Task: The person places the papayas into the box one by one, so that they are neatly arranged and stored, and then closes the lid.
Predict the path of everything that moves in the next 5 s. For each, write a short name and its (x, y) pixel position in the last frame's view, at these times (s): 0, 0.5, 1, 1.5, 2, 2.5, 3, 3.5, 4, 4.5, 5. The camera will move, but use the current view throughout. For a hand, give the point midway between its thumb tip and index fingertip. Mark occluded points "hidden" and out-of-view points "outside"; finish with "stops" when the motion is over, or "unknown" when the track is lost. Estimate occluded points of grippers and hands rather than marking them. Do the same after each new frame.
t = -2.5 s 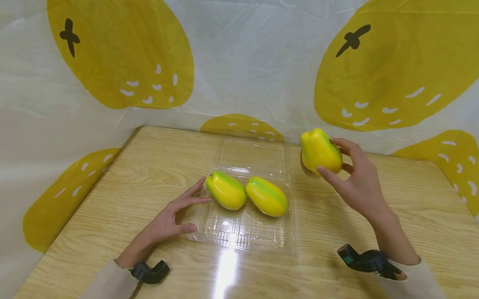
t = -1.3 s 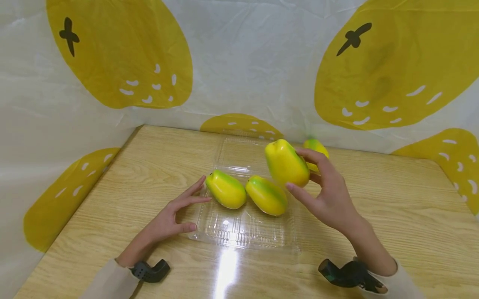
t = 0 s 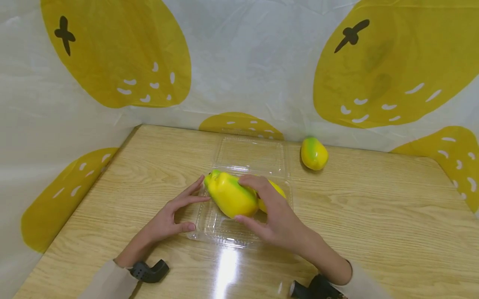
yellow-green papaya: (233, 195) (223, 203) (220, 207) (218, 211) (216, 213) stops
right hand: (242, 201) (233, 208) (227, 212) (224, 215) (223, 217) (221, 218) (221, 218) (223, 216) stops

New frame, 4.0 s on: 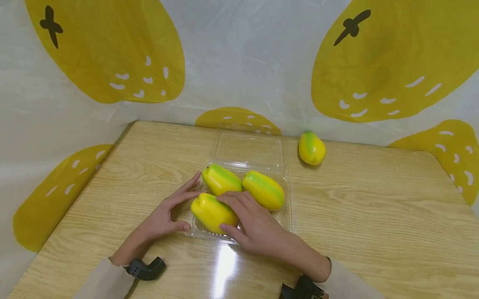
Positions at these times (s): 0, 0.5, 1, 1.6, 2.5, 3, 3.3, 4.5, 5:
right hand: (222, 213) (222, 213) (222, 212) (238, 198) (283, 161) (303, 147) (312, 142) (319, 144) (317, 145)

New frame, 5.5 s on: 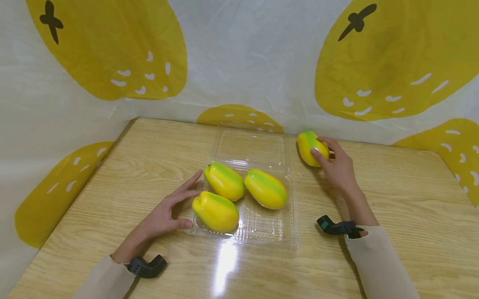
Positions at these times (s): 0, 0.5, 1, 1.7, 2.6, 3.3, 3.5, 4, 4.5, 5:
yellow-green papaya: (313, 149) (312, 149) (312, 151) (312, 151) (314, 145) (308, 144) (305, 147) (301, 151) (295, 159) (287, 170)
right hand: (321, 144) (322, 145) (320, 148) (321, 149) (324, 145) (320, 148) (317, 151) (314, 156) (308, 164) (302, 176)

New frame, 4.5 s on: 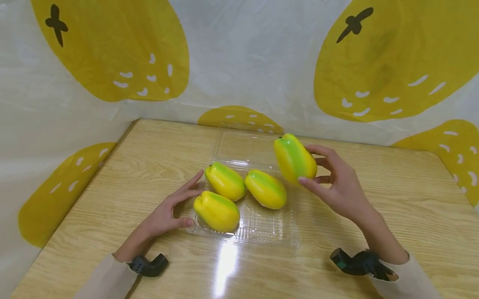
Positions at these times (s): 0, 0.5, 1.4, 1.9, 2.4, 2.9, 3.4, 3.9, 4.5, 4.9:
yellow-green papaya: (295, 159) (287, 170) (274, 188) (269, 196) (265, 203) (261, 207) (260, 208) (259, 212) (261, 214) (263, 216)
right hand: (308, 165) (301, 176) (288, 194) (282, 204) (278, 207) (273, 212) (270, 214) (268, 217) (270, 219) (272, 219)

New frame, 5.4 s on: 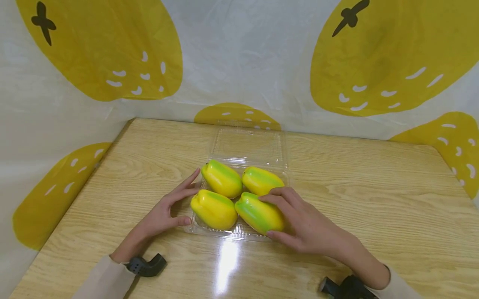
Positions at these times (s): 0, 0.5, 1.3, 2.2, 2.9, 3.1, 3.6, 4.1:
left hand: (202, 208) (203, 208) (203, 208) (191, 175) (194, 135) (201, 137) (205, 139) (206, 139)
right hand: (268, 218) (270, 217) (272, 219) (283, 189) (299, 145) stops

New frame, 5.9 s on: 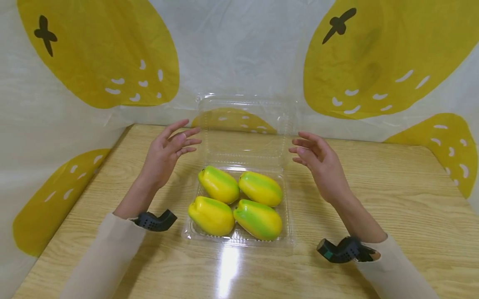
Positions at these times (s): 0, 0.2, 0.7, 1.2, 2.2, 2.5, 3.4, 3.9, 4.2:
clear plastic clamshell box: (241, 174) (242, 175) (240, 174) (239, 178) (239, 190) (238, 193) (237, 190) stops
left hand: (191, 127) (190, 127) (188, 128) (186, 137) (183, 165) (181, 173) (180, 178) (180, 179) (181, 184)
right hand: (303, 141) (304, 142) (305, 144) (304, 151) (305, 176) (306, 183) (303, 190) (302, 194) (301, 198)

